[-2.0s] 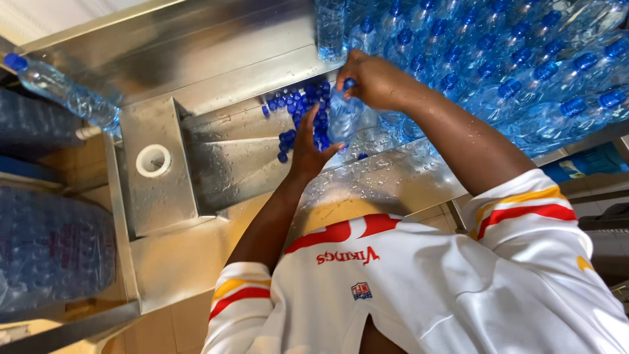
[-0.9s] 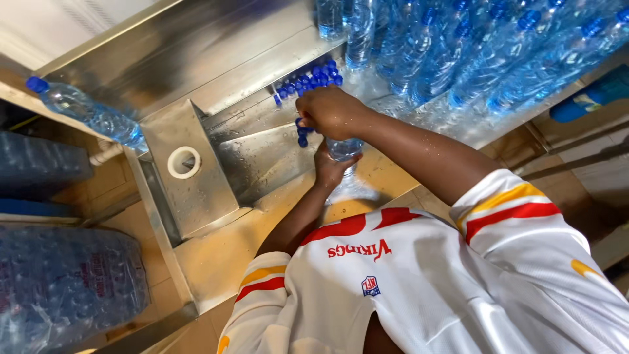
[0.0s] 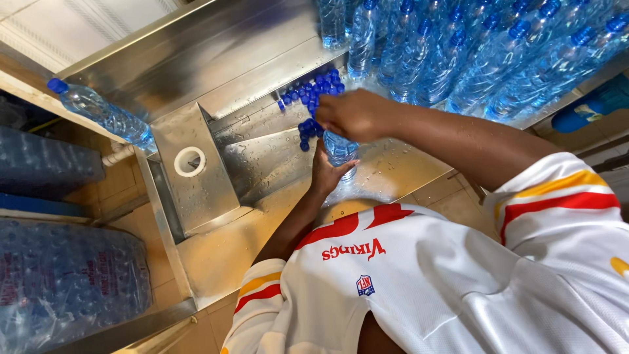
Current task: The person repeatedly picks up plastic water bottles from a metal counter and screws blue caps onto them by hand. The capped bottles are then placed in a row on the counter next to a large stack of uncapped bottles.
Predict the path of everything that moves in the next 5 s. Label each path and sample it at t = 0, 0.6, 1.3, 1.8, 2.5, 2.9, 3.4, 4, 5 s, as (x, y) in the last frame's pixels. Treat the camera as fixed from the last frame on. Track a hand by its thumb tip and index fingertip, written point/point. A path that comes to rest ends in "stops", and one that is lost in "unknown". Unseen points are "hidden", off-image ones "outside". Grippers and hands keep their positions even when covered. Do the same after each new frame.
clear plastic water bottle: (340, 148) (343, 160) (349, 157) (382, 138) (228, 133) (194, 120) (133, 80) (131, 97) (134, 94)
clear plastic water bottle: (361, 41) (361, 41) (361, 41) (361, 41) hidden hidden hidden hidden (356, 76)
blue bottle cap: hidden hidden hidden hidden (306, 124) (253, 152) (126, 54) (102, 74) (101, 67)
left hand: (365, 163)/(335, 132) (319, 131)/(337, 123) (333, 139)/(340, 142) (399, 160)/(374, 121) (271, 132)/(271, 118) (237, 135)/(241, 129) (165, 72)/(103, 55) (154, 79)/(92, 97) (339, 125)/(310, 95)
right hand: (320, 130)/(322, 127) (330, 149)/(320, 146) (348, 148)/(336, 139) (383, 128)/(389, 119) (302, 112)/(304, 131) (257, 150)/(271, 162) (268, 116)/(270, 127) (294, 162)/(293, 156) (340, 57)/(354, 43)

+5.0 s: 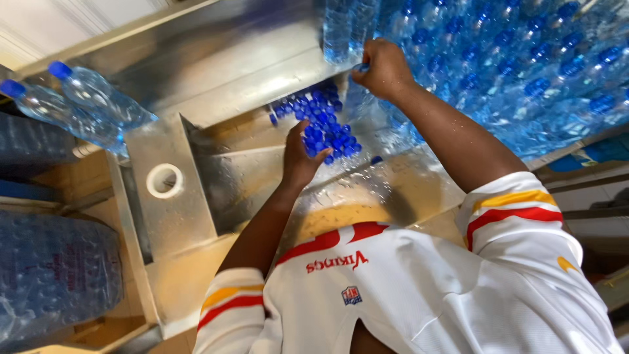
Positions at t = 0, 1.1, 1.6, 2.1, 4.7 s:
clear plastic water bottle: (360, 100) (354, 189) (351, 187) (358, 189) (272, 55)
left hand: (337, 153)/(308, 118) (371, 190)/(341, 158) (366, 189)/(335, 155) (364, 204)/(337, 149) (299, 38)/(233, 17)
right hand: (345, 81)/(362, 68) (302, 193)/(314, 159) (299, 188)/(312, 161) (293, 177)/(305, 157) outside

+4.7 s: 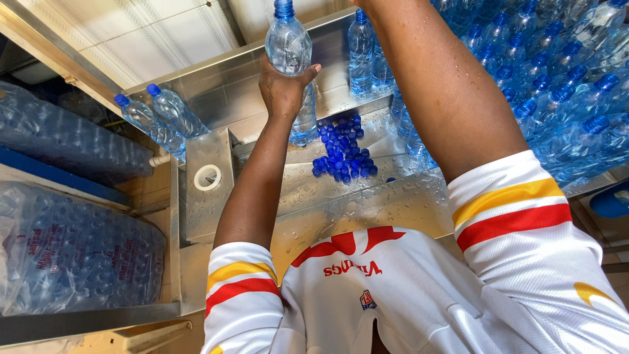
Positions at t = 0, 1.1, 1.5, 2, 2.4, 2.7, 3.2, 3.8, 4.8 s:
clear plastic water bottle: (294, 74) (305, 103) (324, 164) (339, 189) (351, 191) (357, 193) (352, 188) (351, 212) (201, 110)
blue bottle cap: hidden (341, 21) (320, 130) (343, 169) (364, 172) hidden hidden hidden (187, 88)
left hand: (320, 67)/(275, 54) (335, 99)/(288, 83) (352, 164)/(320, 148) (359, 203)/(335, 172) (373, 203)/(347, 173) (381, 206)/(359, 173) (377, 198)/(360, 170) (367, 207)/(369, 193) (225, 107)/(181, 103)
right hand: outside (335, 2)/(332, 20) (309, 130)/(304, 108) (352, 176)/(339, 167) (357, 169)/(382, 171) (365, 178)/(372, 174) (374, 146)/(380, 142) (388, 193)/(391, 205) (245, 145)/(253, 136)

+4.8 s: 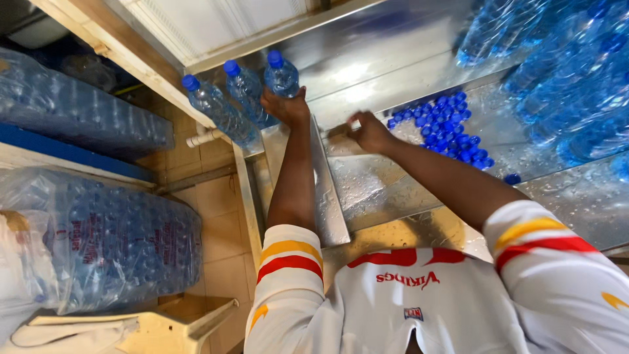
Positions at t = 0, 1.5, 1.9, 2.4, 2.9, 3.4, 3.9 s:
clear plastic water bottle: hidden hidden hidden outside outside (525, 183) (498, 183)
blue bottle cap: (275, 59) (258, 57) stops
left hand: (305, 82)/(254, 77) (341, 118)/(326, 107) (408, 125)/(398, 116) (484, 133)/(476, 125) (483, 160)/(479, 150) (551, 230)/(520, 164) (520, 221)/(485, 170)
right hand: (335, 132)/(340, 119) (484, 174)/(497, 158) (521, 132)/(526, 128) outside outside (563, 146)/(568, 150) (522, 149)/(512, 142)

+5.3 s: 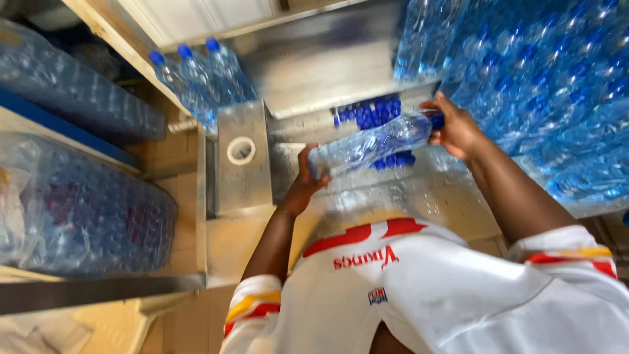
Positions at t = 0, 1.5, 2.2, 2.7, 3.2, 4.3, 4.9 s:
clear plastic water bottle: (371, 145) (298, 81) (252, 75) stops
clear plastic water bottle: (413, 41) (413, 41) (413, 41) (413, 41) (404, 59) (331, 152) (323, 163)
blue bottle cap: (435, 120) hidden (238, 43) stops
blue bottle cap: hidden hidden hidden (387, 39) hidden (360, 105) hidden
left hand: (323, 170)/(316, 147) (294, 136)/(282, 111) (290, 85)/(272, 73) (300, 115)/(292, 107) (314, 155)/(310, 145) (288, 154)/(320, 170) (290, 151)/(297, 157)
right hand: (434, 101)/(419, 109) (328, 43)/(333, 51) (308, 110)/(316, 120) (395, 18)/(384, 26) (407, 6)/(401, 7) (348, 116)/(356, 109) (354, 161)/(347, 147)

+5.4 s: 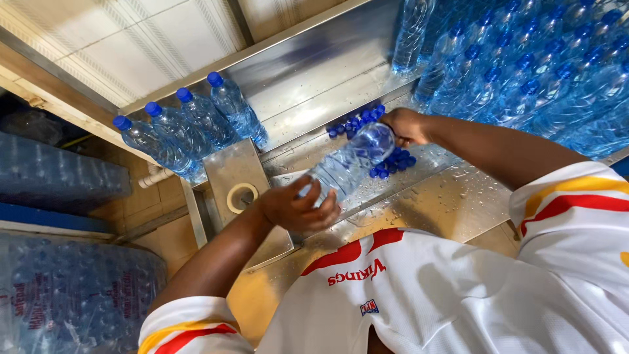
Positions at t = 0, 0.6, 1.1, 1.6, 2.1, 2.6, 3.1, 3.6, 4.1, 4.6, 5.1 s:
clear plastic water bottle: (346, 167) (270, 107) (262, 104) stops
clear plastic water bottle: (411, 34) (411, 34) (411, 34) (411, 34) (409, 47) (336, 148) (327, 183) (329, 158) (341, 128) (291, 103) (295, 92)
blue bottle cap: hidden (263, 77) (245, 69) stops
blue bottle cap: hidden hidden hidden (408, 5) hidden hidden hidden (386, 116) (331, 92) (282, 70) (283, 54)
left hand: (330, 221)/(338, 212) (320, 126)/(298, 96) (305, 125)/(294, 107) (320, 145)/(306, 135) (320, 165)/(312, 158) (284, 164)/(301, 165) (284, 191)/(296, 196) (277, 169)/(283, 171) (322, 174)/(336, 188) (330, 163)/(322, 142) (345, 171)/(328, 155)
right hand: (374, 125)/(386, 137) (242, 77)/(258, 62) (316, 144)/(320, 142) (377, 21)/(387, 5) outside (377, 95)/(362, 95) (365, 140)/(366, 134) (388, 112)/(385, 119) (353, 71)/(364, 85) (255, 64)/(269, 48) (340, 189)/(340, 183)

